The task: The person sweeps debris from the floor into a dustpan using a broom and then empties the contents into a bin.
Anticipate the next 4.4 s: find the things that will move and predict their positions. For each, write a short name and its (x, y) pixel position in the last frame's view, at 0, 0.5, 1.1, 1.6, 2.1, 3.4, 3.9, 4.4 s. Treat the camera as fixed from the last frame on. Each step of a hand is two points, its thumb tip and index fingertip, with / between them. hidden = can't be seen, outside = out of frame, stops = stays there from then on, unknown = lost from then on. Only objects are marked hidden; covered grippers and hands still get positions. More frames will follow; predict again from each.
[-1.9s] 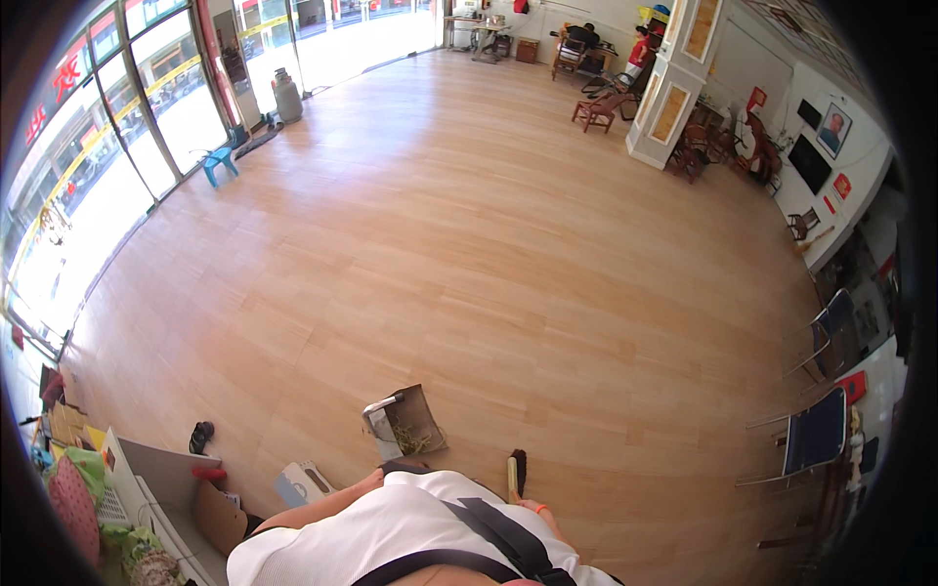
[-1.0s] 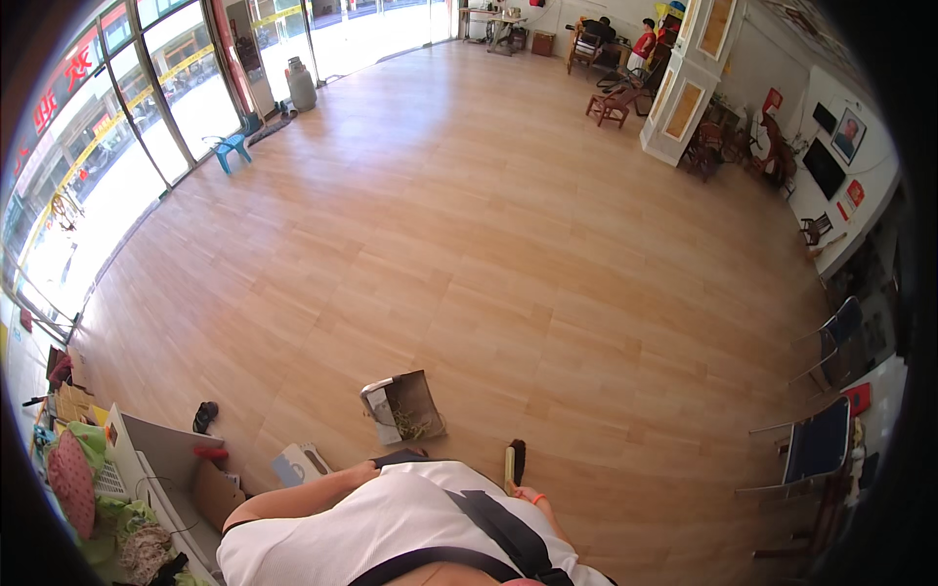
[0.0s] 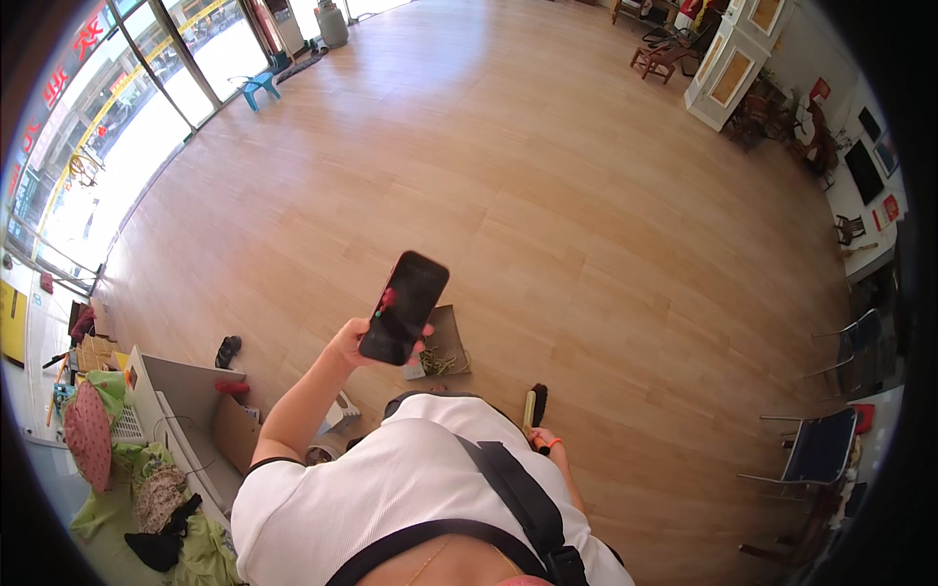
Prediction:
smartphone in red case: (403, 308) (479, 296) (491, 293) (490, 292) (490, 290) (461, 323) (372, 397) (358, 419)
left hand: (373, 322)/(423, 315) (429, 291)/(500, 299) (440, 287)/(513, 297) unknown
right hand: (532, 428)/(532, 431) (524, 435)/(528, 439) (531, 440)/(534, 445) (528, 439)/(532, 444) (531, 441)/(535, 447) (531, 441)/(533, 444) (518, 440)/(521, 443) (513, 442)/(518, 442)

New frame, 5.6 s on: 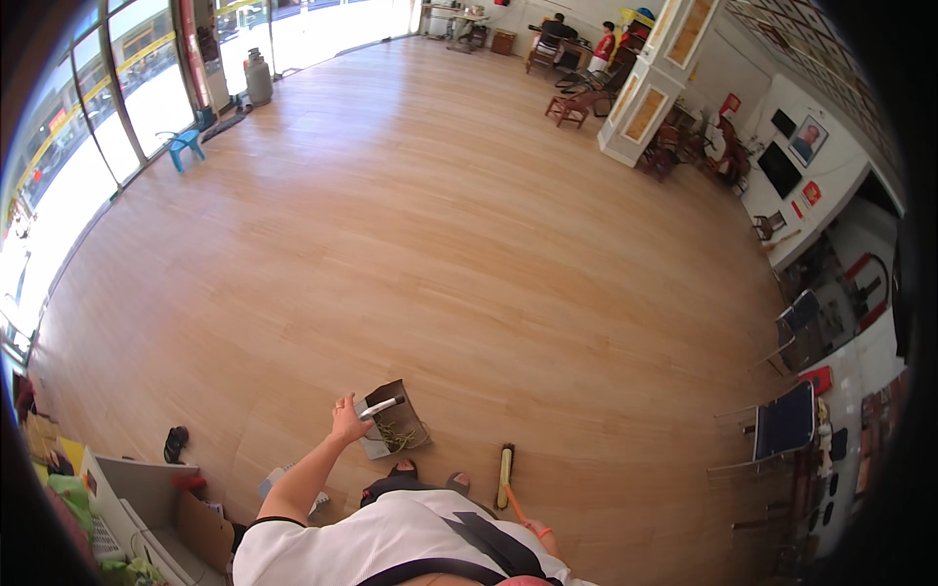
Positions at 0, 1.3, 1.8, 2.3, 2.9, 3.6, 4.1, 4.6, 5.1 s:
metal long-handled dustpan: (390, 420) (481, 379) (525, 300) (571, 238) (599, 213) (630, 178) (661, 165) (698, 154) (725, 144)
orange-handled broom: (506, 479) (583, 476) (625, 411) (646, 340) (667, 298) (683, 247) (693, 228) (717, 203) (717, 180)
pile of green vegetable stems: (397, 437) hidden (521, 297) (570, 233) (597, 218) (626, 178) (661, 164) (701, 154) (729, 142)
left hand: (372, 425)/(352, 396) (400, 368)/(394, 373) (465, 298)/(464, 302) (519, 240)/(520, 242) (561, 210)/(561, 212) (601, 178)/(601, 179) (641, 154)/(642, 156) (693, 150)/(693, 151) (721, 139)/(720, 139)
right hand: (523, 519)/(523, 523) (582, 460)/(585, 465) (624, 411)/(625, 409) (648, 344)/(648, 341) (670, 301)/(670, 299) (684, 248)/(683, 247) (702, 232)/(703, 231) (715, 204)/(714, 204) (717, 182)/(716, 182)

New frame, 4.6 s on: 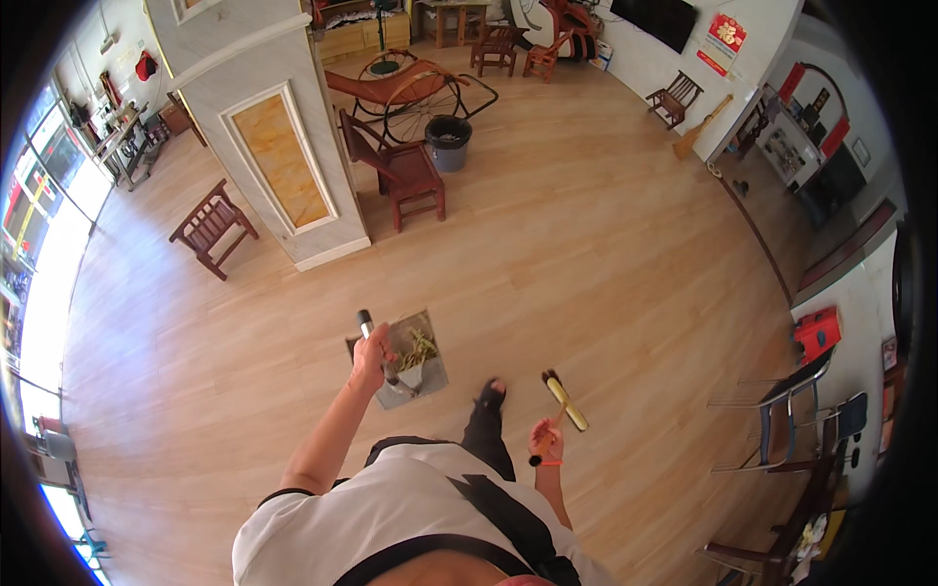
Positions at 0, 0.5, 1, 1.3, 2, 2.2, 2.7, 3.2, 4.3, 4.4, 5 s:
metal long-handled dustpan: (403, 362) (539, 121) (527, 52) (510, 43) (482, 69) (471, 71) (459, 75) stops
orange-handled broom: (561, 406) (556, 242) (539, 152) (525, 125) (506, 103) (501, 103) (492, 101) (476, 102) stops
pile of green vegetable stems: (416, 349) (524, 190) (548, 131) (535, 107) (491, 116) (480, 121) (472, 129) (465, 127) (459, 130) (456, 131) (448, 137)
left hand: (385, 326)/(381, 342) (507, 129)/(500, 139) (517, 71)/(513, 75) (491, 64)/(487, 67) (455, 71)/(458, 74) (442, 76)/(445, 77) (420, 84)/(423, 85) (409, 98)/(413, 97) (413, 108)/(417, 108) stops
right hand: (551, 427)/(550, 418) (556, 256)/(552, 252) (531, 146)/(527, 144) (521, 121)/(520, 120) (496, 109)/(497, 110) (489, 108)/(489, 109) (476, 108)/(475, 110) (467, 101)/(463, 104) stops

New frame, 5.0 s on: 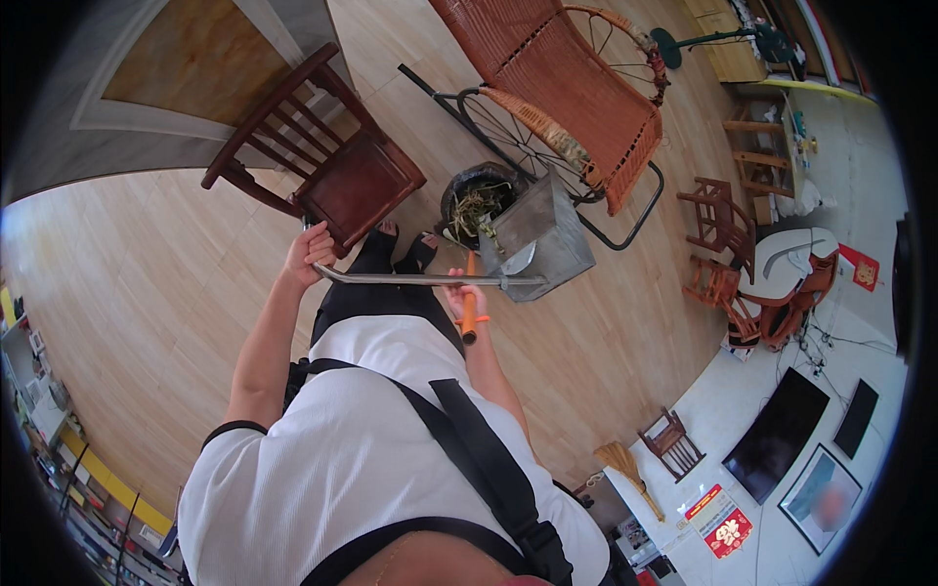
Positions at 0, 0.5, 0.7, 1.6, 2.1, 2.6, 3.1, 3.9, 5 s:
metal long-handled dustpan: (535, 243) (548, 242) (544, 240) (552, 273) (568, 347) (549, 435) (409, 383) (343, 370) (322, 356)
orange-handled broom: (471, 290) (474, 283) (476, 288) (484, 306) (505, 341) (518, 382) (551, 309) (439, 307) (430, 318)
left hand: (322, 224)/(310, 242) (329, 223)/(316, 240) (335, 214)/(321, 232) (393, 242)/(372, 264) (513, 415)/(493, 429) (481, 497)/(468, 509) (391, 453)/(382, 465) (331, 413)/(326, 415) (330, 386)/(329, 382)
right hand: (463, 290)/(461, 271) (471, 290)/(470, 271) (471, 288)/(470, 270) (480, 318)/(482, 299) (507, 366)/(505, 348) (519, 396)/(521, 402) (531, 349)/(531, 348) (451, 358)/(456, 357) (481, 373)/(485, 375)

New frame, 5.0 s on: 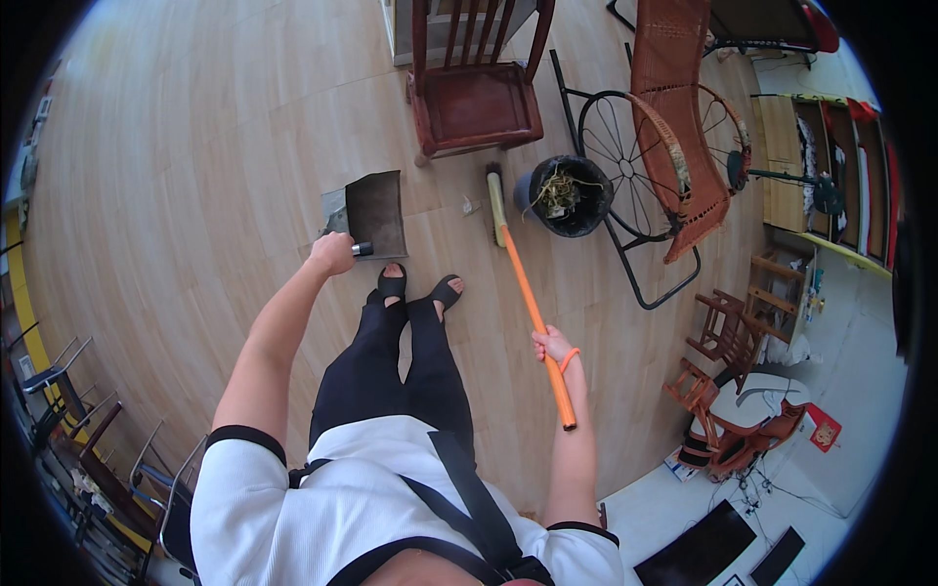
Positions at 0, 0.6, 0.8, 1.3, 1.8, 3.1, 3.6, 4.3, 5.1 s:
metal long-handled dustpan: (365, 215) (361, 217) (359, 218) (358, 218) (361, 218) (385, 228) (366, 214) (351, 199) (363, 210)
orange-handled broom: (509, 245) (498, 242) (511, 246) (417, 255) (457, 253) (514, 310) (395, 239) (402, 208) (497, 329)
small pale scrap: (469, 205) (469, 205) (469, 205) (382, 211) (377, 214) (350, 214) (352, 209) (333, 206) (343, 209)
left hand: (349, 256)/(348, 253) (350, 252)/(352, 247) (349, 252)/(353, 247) (351, 252)/(355, 248) (349, 252)/(354, 246) (339, 208)/(331, 205) (323, 205)/(317, 204) (300, 195)/(293, 195) (303, 203)/(294, 200)
right hand: (532, 332)/(535, 336) (534, 330)/(539, 333) (519, 328)/(525, 327) (477, 369)/(479, 359) (442, 342)/(451, 332) (465, 341)/(475, 343) (399, 346)/(405, 339) (393, 280)/(398, 274) (456, 352)/(460, 356)

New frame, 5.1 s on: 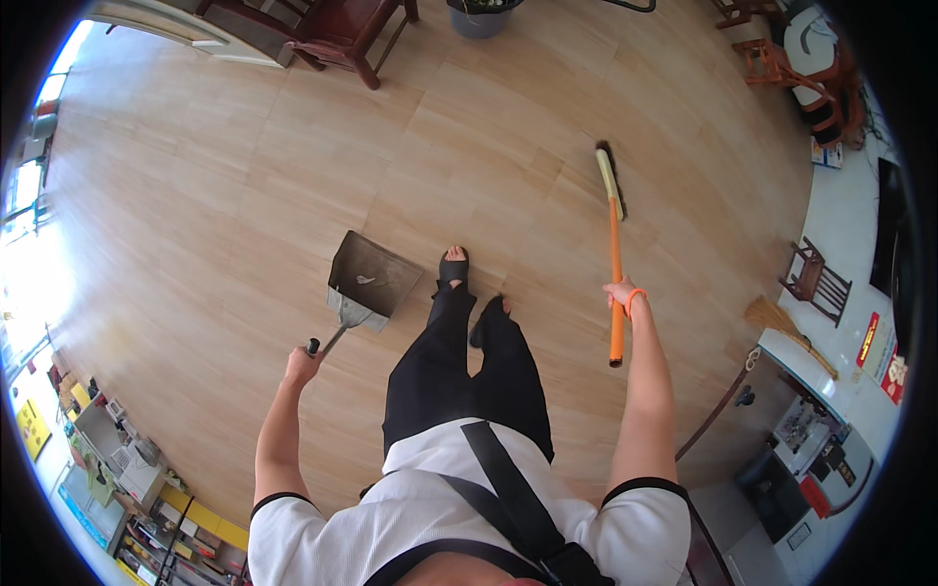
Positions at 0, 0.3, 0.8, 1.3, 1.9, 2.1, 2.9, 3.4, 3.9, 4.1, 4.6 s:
metal long-handled dustpan: (368, 281) (377, 293) (384, 324) (367, 323) (398, 327) (429, 342) (652, 360) (683, 406) (696, 425) (699, 419) (719, 421)
orange-handled broom: (614, 217) (557, 258) (513, 277) (477, 239) (553, 393) (568, 436) (561, 466) (602, 487) (630, 501) (644, 492) (676, 478)
small pale scrap: (365, 278) (372, 289) (379, 322) (362, 321) hidden hidden hidden hidden hidden hidden hidden
left hand: (320, 354)/(312, 359) (333, 354)/(328, 355) (337, 366)/(334, 365) (340, 365)/(341, 360) (360, 357)/(348, 354) (390, 338)/(379, 339) (657, 340)/(651, 342) (710, 381)/(707, 382) (718, 407)/(715, 409) (717, 404)/(716, 406) (735, 407)/(734, 411)
right hand: (605, 287)/(612, 284) (543, 346)/(551, 338) (573, 383)/(576, 365) (510, 345)/(515, 317) (517, 476)/(521, 468) (505, 475)/(504, 475) (543, 468)/(542, 470) (597, 485)/(595, 485) (632, 499)/(632, 499) (645, 490)/(644, 492) (671, 480)/(672, 482)

